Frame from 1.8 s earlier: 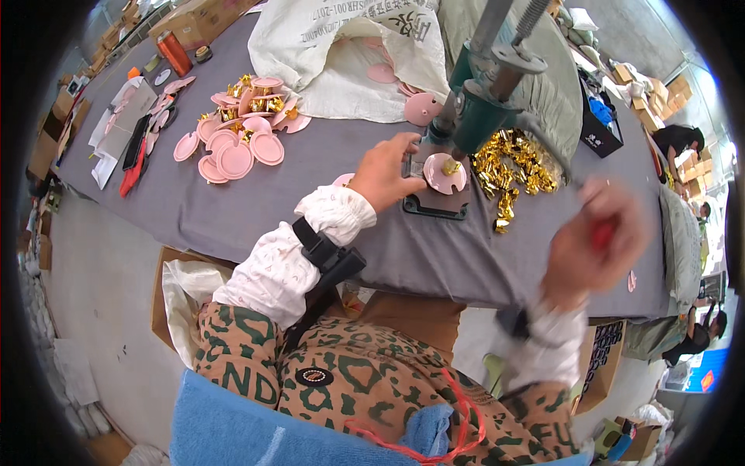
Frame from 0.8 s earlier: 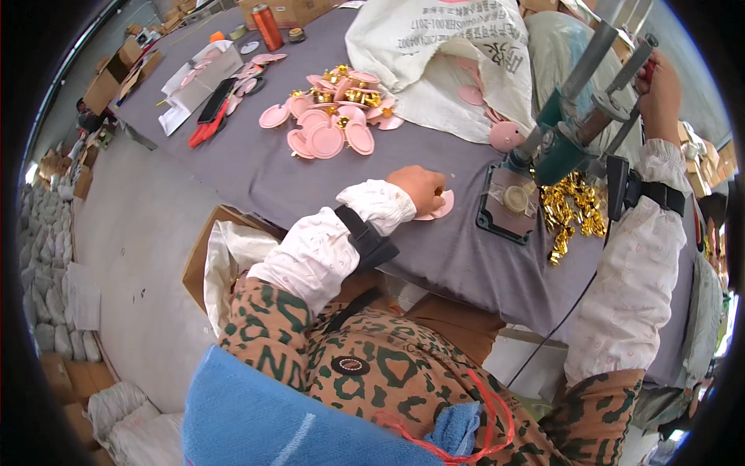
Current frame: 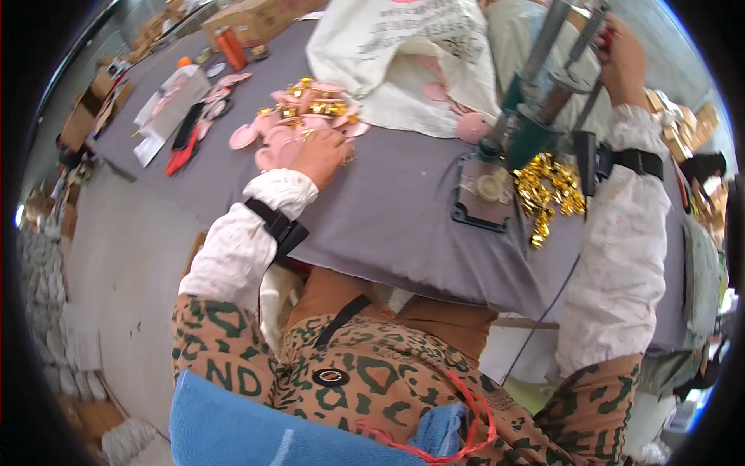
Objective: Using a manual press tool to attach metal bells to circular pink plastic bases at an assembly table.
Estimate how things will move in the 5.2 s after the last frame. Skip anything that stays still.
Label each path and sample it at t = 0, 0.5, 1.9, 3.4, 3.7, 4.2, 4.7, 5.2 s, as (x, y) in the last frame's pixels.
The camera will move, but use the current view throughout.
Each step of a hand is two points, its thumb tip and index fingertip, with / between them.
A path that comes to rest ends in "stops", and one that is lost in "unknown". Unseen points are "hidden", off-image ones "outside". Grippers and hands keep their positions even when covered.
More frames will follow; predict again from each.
press lever with red knob: (592, 96) (592, 99) (604, 110) (596, 109) (591, 107) (604, 184) (614, 124) (596, 108)
pink base with gold bell: (342, 151) (489, 186) (414, 203) stops
pink base with gold bell: hidden hidden (334, 91) (469, 180) (484, 191) (489, 186) (501, 189) (423, 201)
left hand: (337, 162)/(349, 151) (492, 194)/(484, 179) (353, 106)/(348, 99) (464, 170)/(464, 161) (475, 191)/(479, 163) (488, 192)/(482, 155) (505, 192)/(504, 166) (422, 204)/(420, 188)
right hand: (608, 14)/(603, 19) (610, 18)/(600, 14) (636, 41)/(618, 23) (635, 35)/(620, 24) (627, 30)/(611, 19) (655, 224)/(644, 194) (662, 60)/(645, 40) (625, 27)/(611, 17)

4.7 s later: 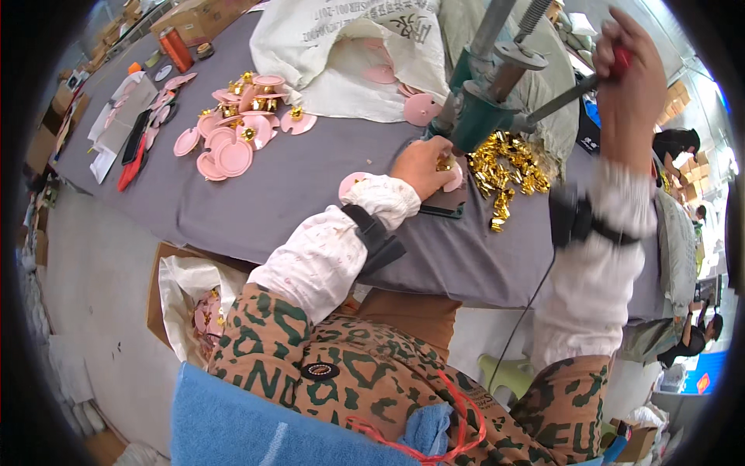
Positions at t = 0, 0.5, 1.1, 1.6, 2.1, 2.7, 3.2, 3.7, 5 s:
press lever with red knob: (570, 97) (549, 81) (557, 83) (554, 84) (549, 86) (547, 85) (547, 124) (555, 110) (565, 76)
pink base with gold bell: (448, 172) (365, 194) hidden hidden hidden hidden hidden hidden hidden
pink base with gold bell: hidden hidden hidden (314, 152) (305, 181) (421, 181) (432, 169) (442, 170) (365, 192)
pink base with gold bell: hidden hidden hidden (306, 142) (322, 152) (322, 152) (322, 152) (322, 152) (456, 172)
pink base with gold bell: hidden hidden hidden (279, 133) (284, 150) stops
pink base with gold bell: hidden hidden hidden (280, 121) (304, 136) stops
left hand: (452, 175)/(449, 148) (363, 198)/(361, 180) (197, 236)/(187, 216) (305, 161)/(311, 144) (295, 193)/(287, 169) (425, 186)/(417, 168) (432, 175)/(422, 157) (443, 176)/(436, 158) (462, 177)/(450, 157)
right hand: (629, 29)/(608, 8) outside (592, 7)/outside (592, 11)/outside (589, 3)/outside (592, 0)/outside (623, 105)/(608, 114) (633, 64)/(609, 42) (599, 10)/(588, 2)

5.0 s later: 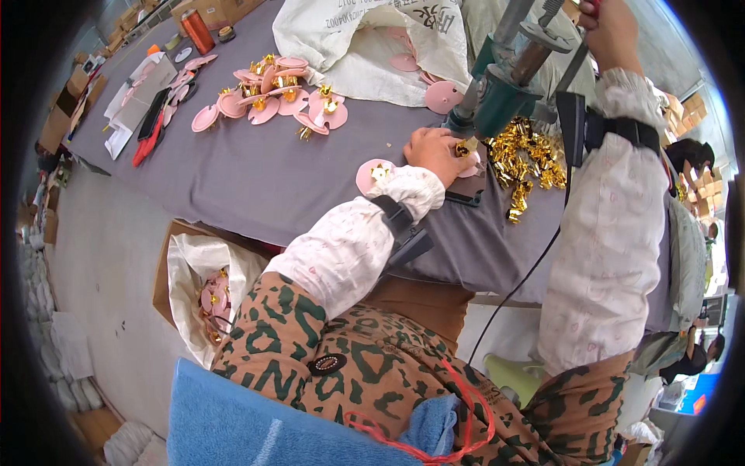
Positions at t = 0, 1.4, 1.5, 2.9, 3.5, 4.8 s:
press lever with red knob: (574, 66) (563, 73) (564, 74) (554, 59) (540, 148) (568, 84)
pink base with gold bell: (375, 177) (328, 202) (307, 207) hidden hidden hidden
pink base with gold bell: (466, 157) (330, 186) (310, 190) hidden hidden hidden
pink base with gold bell: (310, 125) (310, 125) (310, 125) (450, 159) (445, 158) (347, 160)
left hand: (472, 164)/(460, 145) (331, 201)/(325, 177) (310, 205)/(305, 182) (449, 164)/(443, 145) (451, 161)/(445, 127) (423, 160)/(415, 110)
right hand: (605, 2)/outside outside outside outside (575, 207)/(559, 203) (630, 28)/(612, 7)

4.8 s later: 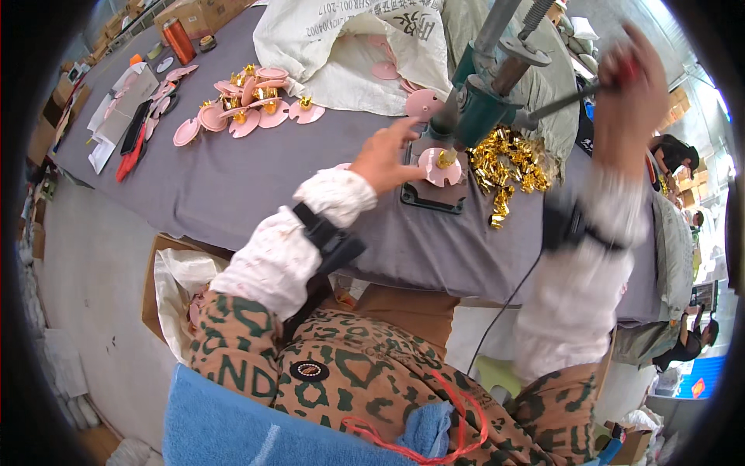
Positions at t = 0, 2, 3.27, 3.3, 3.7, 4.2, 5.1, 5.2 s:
press lever with red knob: (569, 99) (560, 82) (562, 92) (564, 95) (538, 172) (557, 78) (564, 90) (560, 109)
pink base with gold bell: (306, 111) (306, 111) (306, 111) (306, 111) (306, 111) (306, 111) (449, 167) (433, 165)
pink base with gold bell: (242, 122) (242, 122) (457, 169) (455, 169) (452, 170) (374, 174) (355, 180) (355, 180)
left hand: (420, 170)/(414, 119) (242, 145)/(237, 128) (449, 171)/(439, 138) (449, 172)/(438, 137) (453, 169)/(445, 134) (383, 173)/(379, 147) (442, 176)/(433, 124) (391, 176)/(383, 132)
right hand: (636, 46)/(619, 23) outside/(581, 4) (612, 15)/(603, 10) (626, 32)/(618, 25) (536, 241)/(523, 242) outside (610, 12)/(600, 0) (638, 78)/(622, 66)

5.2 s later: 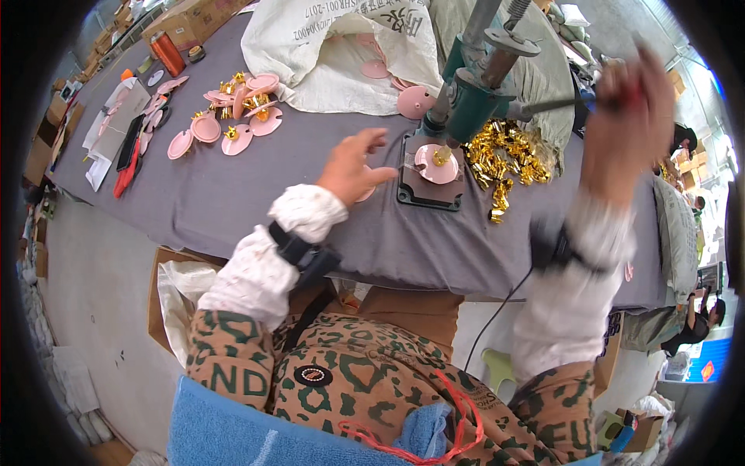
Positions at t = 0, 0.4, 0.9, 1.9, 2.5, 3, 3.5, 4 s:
press lever with red knob: (565, 103) (542, 157) (563, 74) (552, 63) (564, 69) (548, 69) (565, 99) (569, 123)
pink base with gold bell: (436, 163) (446, 166) (403, 161) (301, 187) hidden hidden hidden hidden
pink base with gold bell: (363, 190) (363, 190) (363, 190) (255, 227) hidden hidden hidden hidden
pink base with gold bell: (236, 139) (236, 139) (236, 139) (236, 139) (247, 132) (416, 166) (445, 164) (451, 164)
left hand: (394, 176)/(384, 131) (447, 173)/(443, 134) (410, 152)/(400, 129) (284, 194)/(283, 190) (248, 140)/(234, 121) (420, 168)/(405, 129) (447, 165)/(434, 125) (449, 164)/(441, 125)
right hand: (642, 68)/(626, 56) (565, 235)/(543, 237) outside outside outside outside (622, 56)/(611, 35) (654, 120)/(623, 99)

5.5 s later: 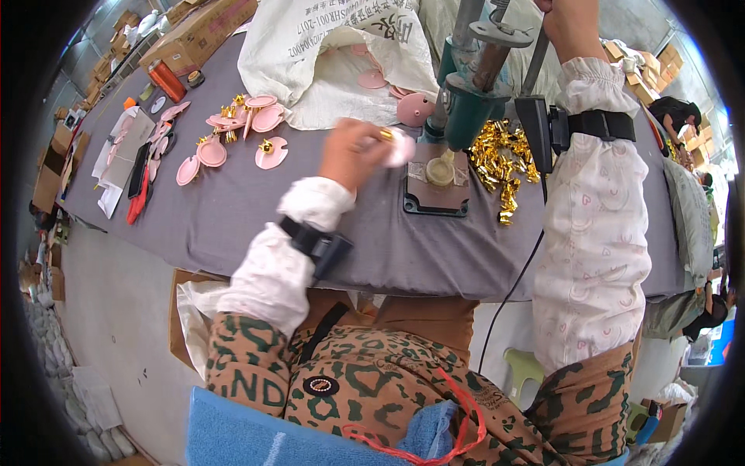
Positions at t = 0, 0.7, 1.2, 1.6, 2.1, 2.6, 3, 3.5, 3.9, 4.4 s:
press lever with red knob: (537, 58) (539, 158) (549, 63) (543, 60) (540, 58) (543, 64) (541, 67) (547, 90) (538, 151) (556, 69)
pink base with gold bell: hidden (333, 191) (333, 191) (344, 205) (279, 223) hidden hidden hidden hidden hidden
pink base with gold bell: (396, 147) (441, 170) (448, 169) (351, 187) (289, 195) hidden hidden hidden hidden hidden
pink base with gold bell: (271, 151) (271, 151) (271, 151) (271, 151) (271, 151) (271, 151) (421, 166) (440, 170) (445, 170) (362, 204)
left hand: (381, 146)/(374, 138) (436, 179)/(421, 138) (453, 169)/(436, 136) (351, 192)/(341, 177) (288, 206)/(277, 194) (257, 182)/(244, 157) (417, 164)/(410, 127) (447, 171)/(436, 130) (444, 169)/(436, 130) (359, 192)/(355, 169)
right hand: outside (587, 236)/(564, 216) outside outside outside outside outside (629, 53)/(609, 31) (593, 207)/(558, 201) outside

